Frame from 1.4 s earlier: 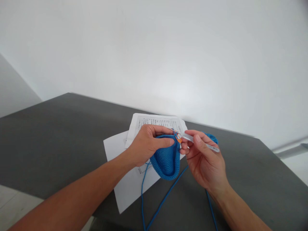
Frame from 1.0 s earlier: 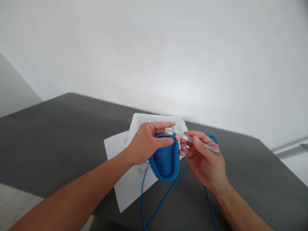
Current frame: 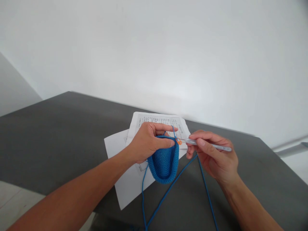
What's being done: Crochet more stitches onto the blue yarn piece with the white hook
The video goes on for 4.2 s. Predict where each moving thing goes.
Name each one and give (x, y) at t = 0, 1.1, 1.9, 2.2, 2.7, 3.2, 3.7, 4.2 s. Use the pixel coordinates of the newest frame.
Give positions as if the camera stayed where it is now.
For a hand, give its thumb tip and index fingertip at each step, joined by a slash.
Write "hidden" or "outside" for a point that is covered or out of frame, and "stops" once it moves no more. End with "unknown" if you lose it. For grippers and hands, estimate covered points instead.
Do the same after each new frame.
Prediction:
blue crocheted piece: (164, 161) (163, 158) (163, 155) stops
white crochet hook: (202, 144) (208, 148) (206, 149) stops
left hand: (178, 146)/(180, 130) (175, 142)/(176, 129) (173, 138)/(175, 126) stops
right hand: (198, 141)/(192, 138) (195, 144)/(191, 141) (192, 147)/(187, 142) stops

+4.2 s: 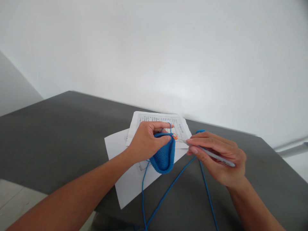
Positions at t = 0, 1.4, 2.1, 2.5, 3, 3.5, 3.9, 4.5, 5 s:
blue crocheted piece: (163, 155) (163, 155) (164, 157) (165, 158) (164, 158) (164, 156) (165, 153) (166, 150) (166, 148)
white crochet hook: (204, 150) (204, 150) (201, 142) (206, 145) (208, 148) (207, 149) (204, 150) (202, 151) (199, 152)
left hand: (171, 138)/(174, 127) (170, 138)/(174, 127) (174, 140)/(177, 128) (175, 142)/(178, 130) (174, 143)/(178, 130) (174, 140)/(176, 129) (171, 136)/(174, 127) (169, 135)/(173, 126) (169, 134)/(173, 127)
right hand: (190, 148)/(186, 143) (190, 148)/(186, 144) (195, 141)/(191, 135) (197, 143)/(194, 138) (196, 145)/(192, 142) (193, 147)/(188, 143) (190, 148)/(184, 143) (188, 147)/(183, 142) (186, 148)/(181, 143)

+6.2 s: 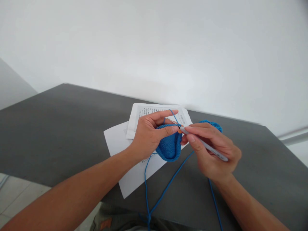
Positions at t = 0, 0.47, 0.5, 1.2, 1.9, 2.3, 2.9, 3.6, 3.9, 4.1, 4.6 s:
blue crocheted piece: (169, 144) (166, 139) (166, 139) (163, 138) (159, 135) (157, 137) (156, 139) (165, 141) (163, 138) (161, 139) (159, 142)
white crochet hook: (199, 141) (178, 127) (178, 127) (177, 129) (180, 131) (183, 135) (211, 146) (188, 144) (183, 146) (186, 148) (204, 137)
left hand: (182, 130)/(178, 112) (182, 122)/(175, 108) (181, 122)/(175, 108) (179, 121)/(173, 107) (172, 120)/(168, 106) (172, 126)/(174, 112) (171, 130)/(174, 118) (177, 125)/(174, 110) (181, 123)/(175, 111) (177, 124)/(176, 112) (175, 128)/(174, 116)
right hand: (187, 137)/(185, 130) (179, 140)/(173, 132) (179, 140)/(173, 132) (178, 143)/(170, 134) (186, 143)/(174, 138) (190, 146)/(179, 142) (194, 143)/(192, 137) (179, 138)/(178, 129) (175, 140)/(177, 128) (176, 146)/(179, 133) (191, 139)/(193, 128)

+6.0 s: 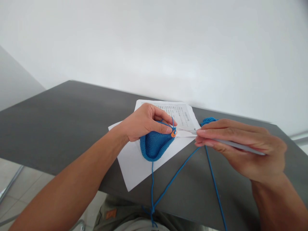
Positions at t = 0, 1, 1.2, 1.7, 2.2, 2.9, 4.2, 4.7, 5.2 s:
blue crocheted piece: (155, 142) (166, 144) (168, 145) (167, 145) (166, 145) (165, 143) (173, 140) (170, 135) (168, 133)
white crochet hook: (220, 141) (197, 127) (200, 126) (202, 125) (211, 131) (214, 136) (202, 134) (193, 145) (194, 144)
left hand: (175, 133)/(176, 125) (187, 132)/(181, 122) (189, 131)/(182, 124) (185, 132)/(182, 120) (180, 132)/(182, 117) (179, 128)/(178, 115) (186, 125)/(183, 105) (186, 118)/(182, 104) (183, 116)/(178, 99)
right hand: (203, 142)/(200, 135) (197, 124)/(192, 122) (203, 123)/(198, 119) (201, 124)/(197, 118) (203, 130)/(200, 123) (199, 133)/(197, 128) (196, 128)/(193, 124) (181, 138)/(180, 124) (183, 137)/(180, 125)

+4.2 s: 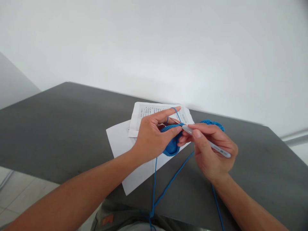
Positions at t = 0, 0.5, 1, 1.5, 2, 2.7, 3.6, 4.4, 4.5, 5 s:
blue crocheted piece: (171, 142) (169, 138) (167, 136) (166, 136) (162, 134) (160, 135) (168, 139) (165, 140) (164, 140) (159, 142)
white crochet hook: (199, 137) (191, 148) (192, 147) (195, 147) (185, 130) (214, 147) (188, 141) (208, 137) (211, 138) (216, 141)
left hand: (184, 128)/(181, 108) (184, 121)/(180, 107) (181, 120)/(176, 103) (179, 120)/(177, 103) (175, 121)/(173, 103) (175, 126)/(179, 112) (183, 123)/(176, 106) (180, 126)/(179, 113) (180, 127)/(179, 114) (176, 132)/(178, 121)
right hand: (193, 131)/(190, 127) (180, 140)/(178, 127) (181, 139)/(178, 129) (183, 141)/(180, 133) (190, 143)/(182, 137) (199, 143)/(193, 138) (180, 137)/(177, 127) (194, 138)/(194, 127) (196, 138)/(197, 128) (198, 142)/(196, 132)

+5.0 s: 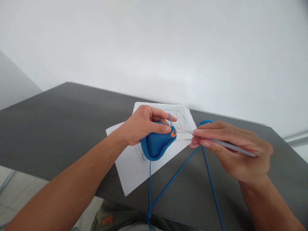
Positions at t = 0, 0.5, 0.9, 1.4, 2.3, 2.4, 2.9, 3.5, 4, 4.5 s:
blue crocheted piece: (157, 142) (155, 143) (153, 144) (154, 146) (164, 148) (164, 148) (164, 148) stops
white crochet hook: (215, 141) (215, 141) (215, 145) (214, 136) (195, 130) (196, 130) (196, 131) (201, 130) (202, 128) (204, 130)
left hand: (175, 132)/(177, 121) (173, 134)/(176, 123) (171, 137)/(175, 129) (172, 139)/(173, 132) (182, 138)/(176, 128) (182, 139)/(177, 128) (183, 140)/(176, 133) (183, 140)/(178, 132) (184, 135)/(182, 126) (181, 135)/(183, 122)
right hand: (198, 141)/(195, 132) (197, 142)/(196, 133) (198, 148)/(195, 139) (211, 136)/(205, 131) (200, 127)/(192, 126) (200, 127)/(193, 126) (200, 130)/(193, 126) (201, 127)/(196, 124) (205, 125)/(199, 121) (203, 129)/(197, 124)

